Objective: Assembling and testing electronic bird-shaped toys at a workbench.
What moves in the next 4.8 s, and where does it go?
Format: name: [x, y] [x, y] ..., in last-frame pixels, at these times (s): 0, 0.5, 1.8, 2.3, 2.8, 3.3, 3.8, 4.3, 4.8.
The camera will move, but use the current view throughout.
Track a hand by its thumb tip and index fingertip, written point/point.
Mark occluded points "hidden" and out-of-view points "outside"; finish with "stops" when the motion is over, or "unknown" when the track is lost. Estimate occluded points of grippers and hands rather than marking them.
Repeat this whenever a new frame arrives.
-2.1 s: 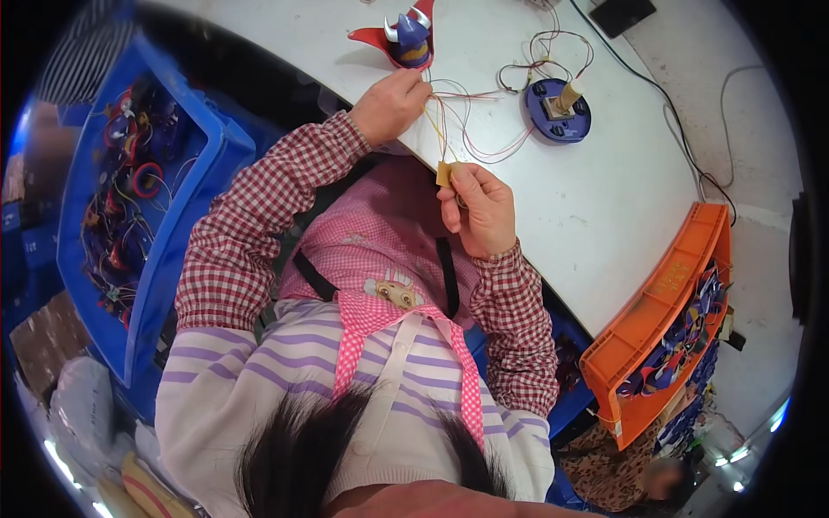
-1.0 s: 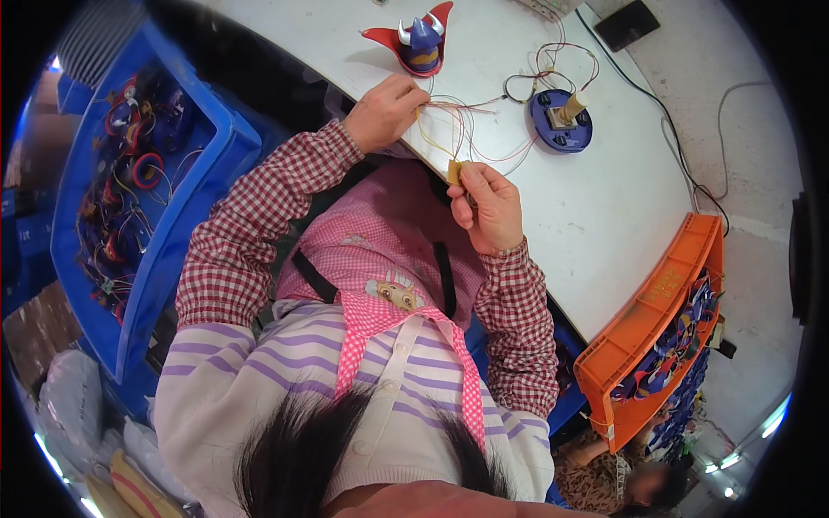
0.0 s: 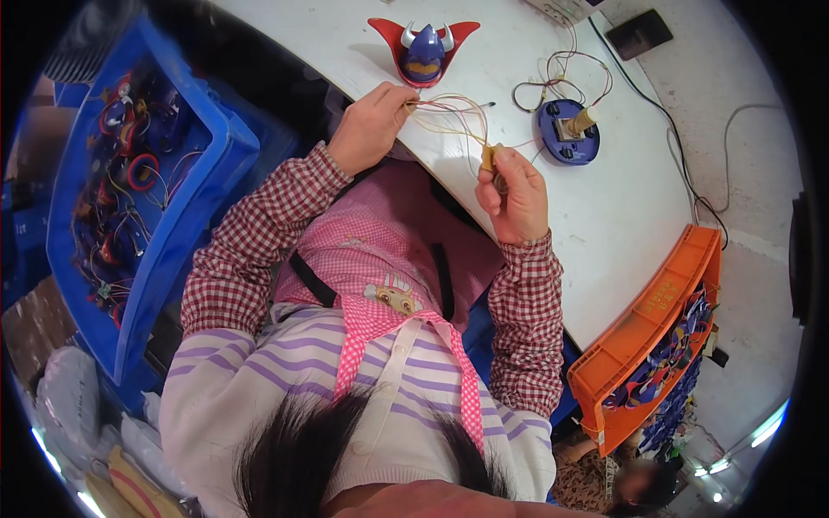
wire harness with small circuit boards: [459, 119] [453, 115] [453, 124] [455, 125] [457, 124] [448, 143] [476, 165] stops
round purple toy base: [569, 132] [569, 132] [569, 132] [569, 132] [569, 132] [569, 132] [569, 132] [604, 165] [584, 167]
wired battery test plug with wooden handle: [578, 124] [578, 124] [578, 124] [578, 124] [578, 124] [578, 124] [578, 124] [594, 148] [607, 170]
left hand: [409, 111]/[416, 98] [410, 117]/[414, 103] [418, 112]/[426, 108] [419, 118]/[425, 113] [418, 115]/[425, 108] [397, 140]/[397, 113] [471, 177]/[478, 157] [469, 177]/[473, 162] [448, 178]/[457, 168]
right hand: [503, 152]/[487, 153] [511, 151]/[496, 155] [507, 161]/[493, 162] [509, 160]/[494, 161] [509, 161]/[493, 161] [499, 185]/[487, 182] [568, 137]/[602, 136] [636, 170]/[627, 161] [609, 163]/[608, 161]

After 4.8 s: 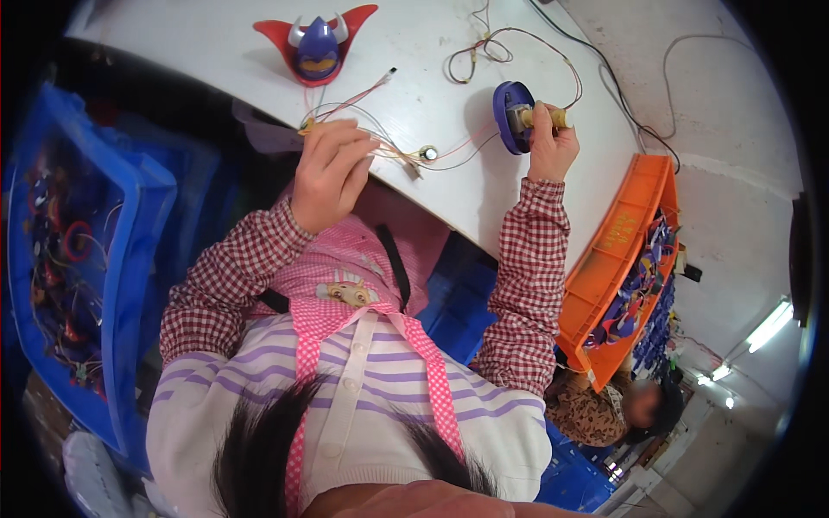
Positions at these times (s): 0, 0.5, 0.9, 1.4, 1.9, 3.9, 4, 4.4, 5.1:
wire harness with small circuit boards: [381, 142] [381, 142] [315, 102] [325, 107] [328, 110] [327, 103] [326, 103] [324, 96] [338, 101]
wired battery test plug with wooden handle: [540, 118] [517, 119] [517, 119] [517, 119] [517, 119] [517, 119] [517, 119] [517, 119] [518, 104]
left hand: [369, 162]/[377, 149] [306, 179]/[307, 164] [307, 185]/[308, 171] [351, 198]/[354, 187] [369, 211]/[375, 194] [372, 217]/[376, 207] [372, 217]/[376, 207] [369, 221]/[373, 209] [486, 134]/[490, 78]
right hand: [541, 110]/[540, 109] [326, 154]/[330, 115] [319, 124]/[323, 108] [328, 112]/[330, 106] [326, 110]/[329, 106] [327, 104]/[328, 95] [326, 103]/[329, 95] [322, 98]/[329, 93] [501, 101]/[521, 99]

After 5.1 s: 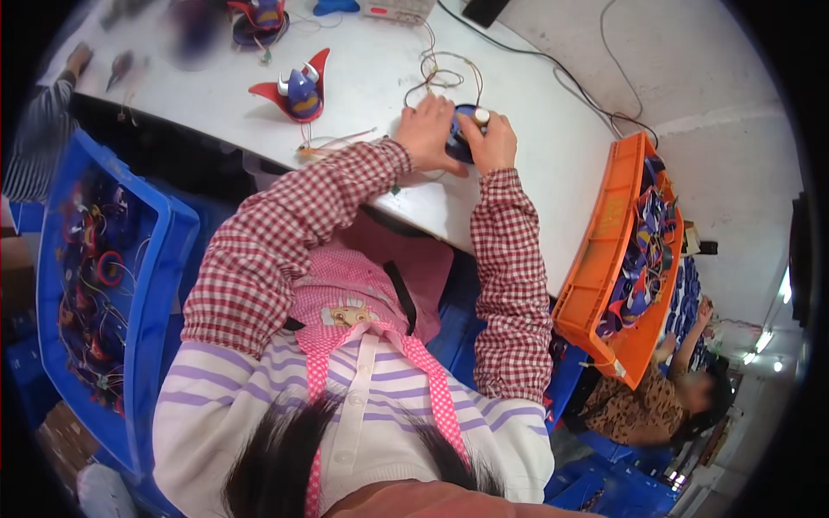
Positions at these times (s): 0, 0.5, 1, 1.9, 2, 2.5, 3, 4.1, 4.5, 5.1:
purple horned toy head with red collar: [299, 93] [299, 93] [300, 88] [310, 67] [370, 68] [487, 124] [462, 66] [92, 36] [134, 27] hidden
wire harness with small circuit boards: [326, 146] [326, 146] [326, 146] [386, 133] [438, 110] [450, 127] [464, 146] hidden hidden hidden
round purple toy base: [462, 133] [470, 135] [465, 135] [465, 135] [465, 135] [469, 117] [474, 98] [108, 31] [144, 37] hidden
wired battery test plug with wooden handle: [479, 120] [498, 123] [531, 149] stops
left hand: [458, 154]/[449, 104] [466, 161]/[461, 111] [318, 107]/[274, 94] [335, 76]/[318, 65] [378, 82]/[368, 63] [484, 152]/[462, 129] [474, 86]/[465, 53] [105, 19]/[88, 49] [142, 23]/[119, 46] unknown
right hand: [462, 121]/[480, 115] [486, 115]/[495, 116] [531, 133]/[546, 139] [389, 108]/[394, 110] [444, 98]/[442, 104] [489, 152]/[496, 141] [523, 105]/[527, 88] [361, 185]/[362, 164] [367, 202]/[367, 179] [358, 177]/[358, 156]

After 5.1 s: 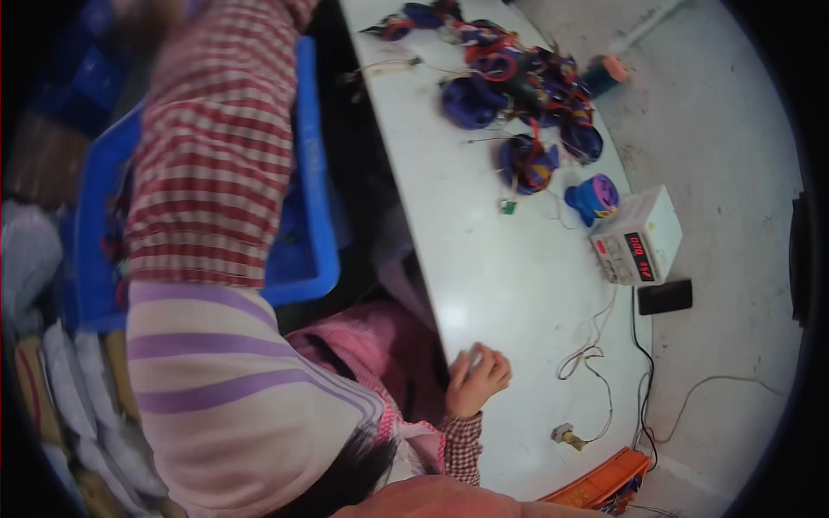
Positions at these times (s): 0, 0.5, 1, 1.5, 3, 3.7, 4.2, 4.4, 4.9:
wired battery test plug with wooden handle: [567, 436] [567, 436] [567, 436] [567, 436] [567, 436] [574, 426] [550, 414] [541, 409] [533, 412]
purple horned toy head with red collar: hidden [230, 144] [243, 150] [181, 112] [520, 273] [522, 299] stops
round purple toy base: [260, 182] [260, 182] [278, 167] [259, 143] [527, 394] stops
wire harness with small circuit boards: hidden hidden hidden [169, 178] [542, 340] stops
left hand: outside [202, 178]/[208, 152] [245, 184]/[270, 140] [185, 123]/[199, 79] [495, 271]/[522, 285] [533, 368]/[543, 353] [534, 365]/[532, 355] stops
right hand: [462, 357]/[478, 344] [418, 349]/[434, 332] [278, 196]/[277, 189] [286, 155]/[280, 137] [500, 398]/[509, 401] [576, 418]/[583, 423] [549, 408]/[558, 406] [533, 402]/[547, 401] [524, 405]/[539, 403]

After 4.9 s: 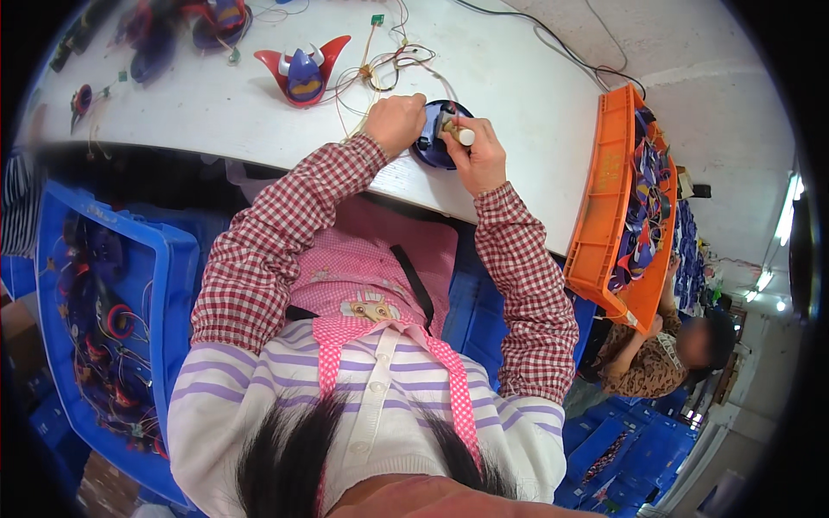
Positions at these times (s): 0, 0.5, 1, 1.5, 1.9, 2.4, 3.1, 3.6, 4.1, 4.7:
round purple toy base: [440, 135] [438, 138] [455, 150] stops
wire harness with small circuit boards: [365, 75] [365, 75] [370, 65] [394, 88] [371, 120] [366, 136] [356, 142] [354, 138] [358, 133] [360, 131]
left hand: [420, 109]/[412, 109] [421, 110]/[411, 112] [360, 25]/[357, 19] [391, 89]/[390, 78] [365, 152]/[369, 141] [359, 185]/[358, 170] [350, 112]/[344, 106] [350, 103]/[347, 104] [356, 109]/[349, 100] [331, 170]/[327, 158]
right hand: [446, 138]/[453, 122] [441, 133]/[448, 126] [442, 141]/[454, 133] [435, 141]/[439, 117] [387, 151]/[382, 145] [372, 193]/[374, 193] [357, 204]/[361, 200] [367, 195]/[371, 192] [371, 194]/[373, 192] [378, 177]/[377, 174]

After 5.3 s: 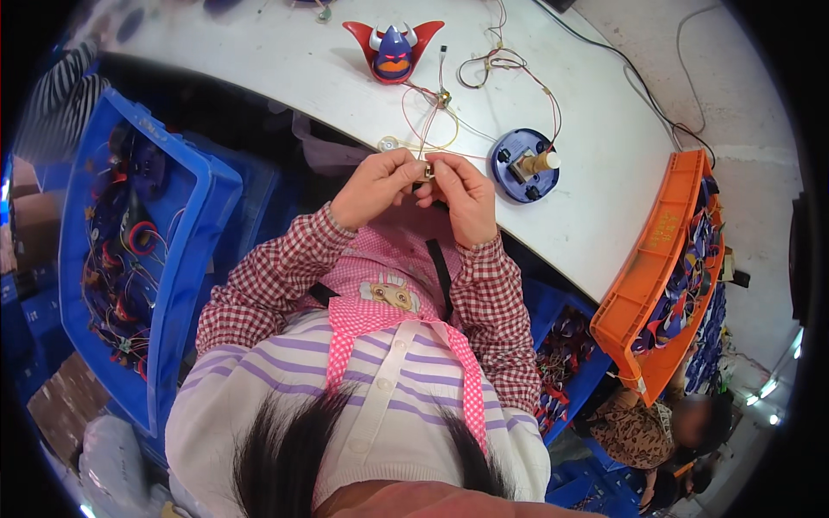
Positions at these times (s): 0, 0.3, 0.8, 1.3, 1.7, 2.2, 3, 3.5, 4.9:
wired battery test plug with wooden handle: [535, 163] [535, 163] [535, 163] [535, 163] [535, 163] [535, 163] [548, 168] [589, 157] [586, 151]
purple horned toy head with red collar: [392, 52] [392, 52] [392, 52] [392, 52] [392, 52] [392, 52] [392, 52] [392, 52] [511, 103]
wire harness with small circuit boards: [433, 122] [436, 118] [436, 117] [437, 114] [436, 115] [438, 117] [439, 107] [439, 107] [502, 160]
left hand: [421, 171]/[417, 181] [422, 167]/[418, 181] [424, 167]/[419, 183] [427, 168]/[424, 184] [425, 165]/[424, 181] [427, 163]/[429, 180] [514, 193]/[528, 148] [487, 190]/[489, 140] [509, 124]/[501, 88]
right hand: [438, 169]/[432, 155] [441, 181]/[442, 170] [437, 186]/[438, 177] [441, 185]/[440, 176] [438, 186]/[438, 177] [439, 185]/[441, 176] [526, 163]/[536, 156] [594, 147]/[595, 147] [543, 157]/[549, 156]

